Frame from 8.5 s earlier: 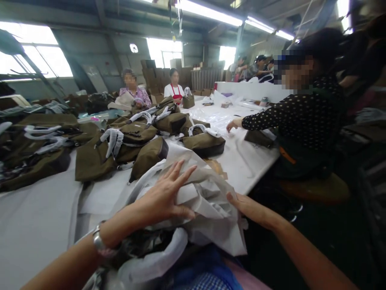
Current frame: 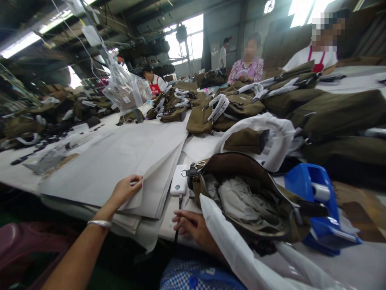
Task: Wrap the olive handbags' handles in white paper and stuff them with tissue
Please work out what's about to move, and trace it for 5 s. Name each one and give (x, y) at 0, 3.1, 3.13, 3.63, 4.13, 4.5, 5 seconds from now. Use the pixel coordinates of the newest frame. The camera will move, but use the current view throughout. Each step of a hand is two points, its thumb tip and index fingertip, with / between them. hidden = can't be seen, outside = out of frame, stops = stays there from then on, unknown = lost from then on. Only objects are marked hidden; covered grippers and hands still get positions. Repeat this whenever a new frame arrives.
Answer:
olive handbag with white-wrapped handles: (247, 201) (245, 193) (246, 193) (255, 228) (242, 227) (237, 202) (222, 177)
white tissue paper sheet: (115, 165) hidden hidden (178, 180) (216, 188) (214, 196) (224, 203)
left hand: (143, 183)/(142, 184) (235, 243)/(237, 211) (233, 238)/(238, 218) outside/(248, 273) (205, 201)/(209, 210) (229, 177)/(248, 173) (203, 177)/(200, 187)

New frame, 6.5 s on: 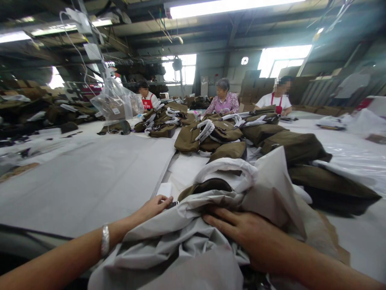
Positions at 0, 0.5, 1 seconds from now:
right hand: (244, 252)/(203, 219) (238, 252)/(202, 225) (238, 254)/(201, 229)

